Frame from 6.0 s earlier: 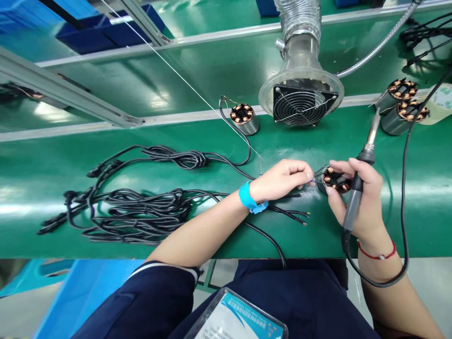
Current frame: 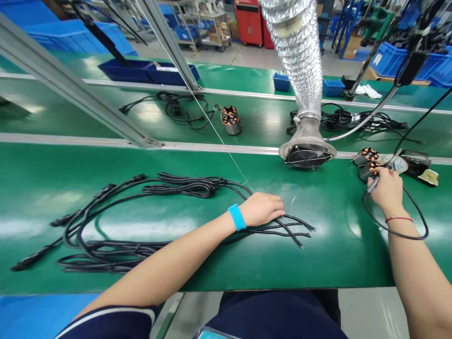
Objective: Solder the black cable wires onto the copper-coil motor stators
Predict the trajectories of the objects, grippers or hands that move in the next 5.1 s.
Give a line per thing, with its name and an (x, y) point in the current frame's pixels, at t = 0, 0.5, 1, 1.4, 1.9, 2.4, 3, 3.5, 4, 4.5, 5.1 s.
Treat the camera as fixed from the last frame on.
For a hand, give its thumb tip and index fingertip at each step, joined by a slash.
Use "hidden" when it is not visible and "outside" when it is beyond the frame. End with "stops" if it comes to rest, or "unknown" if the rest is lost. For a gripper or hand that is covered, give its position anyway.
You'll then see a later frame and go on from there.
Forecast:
soldering iron: (376, 179) (325, 214) (328, 206) (322, 207) (316, 207) (323, 206) (324, 204) (350, 212) (337, 207) (328, 205) (336, 202)
copper-coil motor stator: (370, 172) (314, 204) (313, 204) (310, 203) (308, 202) (312, 204) (312, 203) stops
thin silver solder wire: (222, 143) (242, 147) (239, 150) (243, 156) (243, 156) (243, 156) (243, 156) (243, 156) (243, 156) (243, 156) (234, 145)
left hand: (283, 214)/(278, 213) (294, 215)/(279, 219) (297, 199)/(294, 205) (298, 200)/(290, 210) (305, 200)/(294, 203) (306, 202)/(299, 209) (313, 214)/(308, 225) (295, 220)/(294, 221) (298, 202)/(299, 211) (307, 212)/(297, 229) (294, 197)/(293, 199)
right hand: (368, 176)/(372, 172) (317, 217)/(313, 204) (315, 209)/(315, 193) (317, 216)/(317, 191) (304, 213)/(306, 190) (308, 213)/(311, 194) (308, 212)/(313, 193) (328, 211)/(337, 193) (314, 204)/(326, 188) (306, 213)/(317, 194) (322, 199)/(328, 185)

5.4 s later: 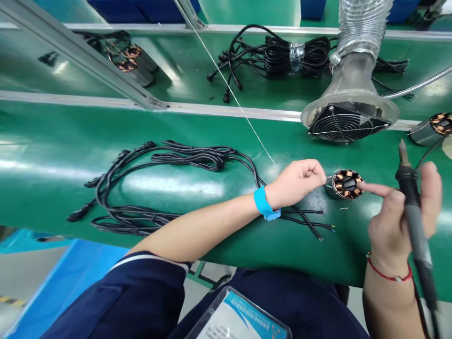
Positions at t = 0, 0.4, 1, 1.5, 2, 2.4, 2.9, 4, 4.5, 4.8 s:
soldering iron: (383, 201) (392, 214) (381, 215) (380, 214) (381, 214) (378, 214) (381, 212) (401, 203) (362, 192) (376, 194)
black power cable: (194, 156) (200, 157) (200, 159) (201, 158) (201, 158) (201, 159) (201, 158) (196, 160) (188, 159) (184, 158)
thin silver solder wire: (240, 107) (249, 114) (249, 116) (249, 116) (250, 116) (251, 117) (251, 117) (247, 111) (244, 103) (244, 104)

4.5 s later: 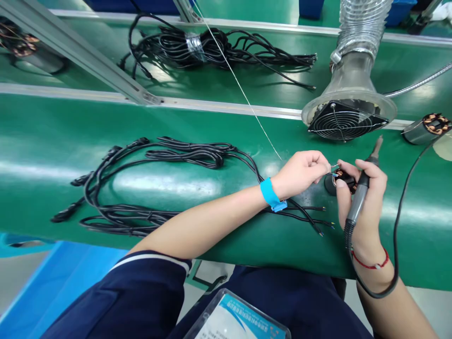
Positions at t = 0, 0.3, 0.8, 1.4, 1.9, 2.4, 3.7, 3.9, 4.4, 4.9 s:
soldering iron: (362, 186) (376, 188) (369, 185) (398, 214) (382, 239) (377, 239) (377, 208) (365, 204) (369, 203) (364, 198)
black power cable: (189, 153) (186, 153) (190, 153) (195, 155) (209, 159) (209, 160) (200, 158) stops
thin silver solder wire: (246, 99) (246, 100) (266, 88) (259, 106) (264, 122) (263, 126) (257, 116) (258, 115) (272, 116) (265, 116)
left hand: (324, 170)/(326, 174) (324, 170)/(326, 172) (336, 178)/(332, 186) (325, 183)/(324, 190) (324, 190)/(321, 197) (325, 188)/(321, 196) (328, 188)/(325, 193) (327, 188)/(329, 194) (334, 194)/(340, 192) (322, 182)/(326, 190)
right hand: (337, 184)/(357, 162) (339, 184)/(370, 165) (337, 186)/(363, 167) (384, 216)/(402, 188) (371, 244)/(376, 232) (366, 239)/(370, 228) (351, 199)/(370, 175) (341, 199)/(361, 174) (342, 197)/(363, 174) (342, 198)/(348, 173)

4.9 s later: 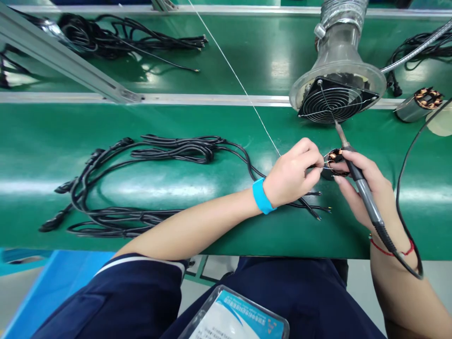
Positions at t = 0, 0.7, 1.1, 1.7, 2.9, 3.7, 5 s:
soldering iron: (358, 177) (364, 185) (365, 200) (366, 224) (378, 177) (365, 171) (367, 169)
copper-coil motor stator: (335, 162) (339, 163) (339, 163) (339, 163) (339, 163) (334, 171) (279, 127)
thin silver solder wire: (249, 98) (253, 100) (255, 110) (254, 114) (233, 91) (232, 89) (214, 76)
left hand: (315, 165)/(319, 173) (317, 169)/(320, 174) (315, 173)/(318, 179) (314, 173)/(316, 178) (316, 171)/(319, 166) (326, 161)/(322, 164) (309, 142)/(311, 151)

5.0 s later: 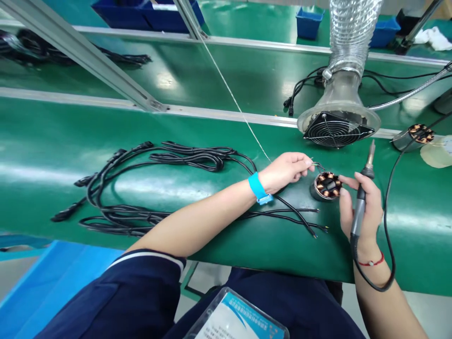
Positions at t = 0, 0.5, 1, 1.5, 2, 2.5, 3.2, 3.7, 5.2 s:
soldering iron: (362, 193) (369, 195) (351, 198) (345, 201) (391, 199) (416, 141) (361, 190) (346, 197) (350, 192)
copper-coil motor stator: (412, 137) (412, 137) (412, 137) (412, 137) (412, 137) (408, 138) (348, 186) (329, 199) (333, 194)
thin silver solder wire: (239, 109) (201, 68) (229, 57) (243, 69) (232, 64) stops
left hand: (311, 163)/(312, 172) (261, 109)/(268, 113) (312, 185)/(314, 184) (322, 192)/(317, 193) (309, 198)/(304, 201) (309, 195)/(302, 201) (310, 173)/(315, 170) (316, 188)/(310, 195) (326, 193)/(324, 202)
right hand: (341, 192)/(351, 174) (350, 191)/(359, 176) (331, 196)/(340, 179) (328, 195)/(335, 182) (376, 191)/(380, 178) (404, 151)/(403, 141) (344, 190)/(348, 183) (329, 212)/(331, 187) (321, 202)/(338, 179)

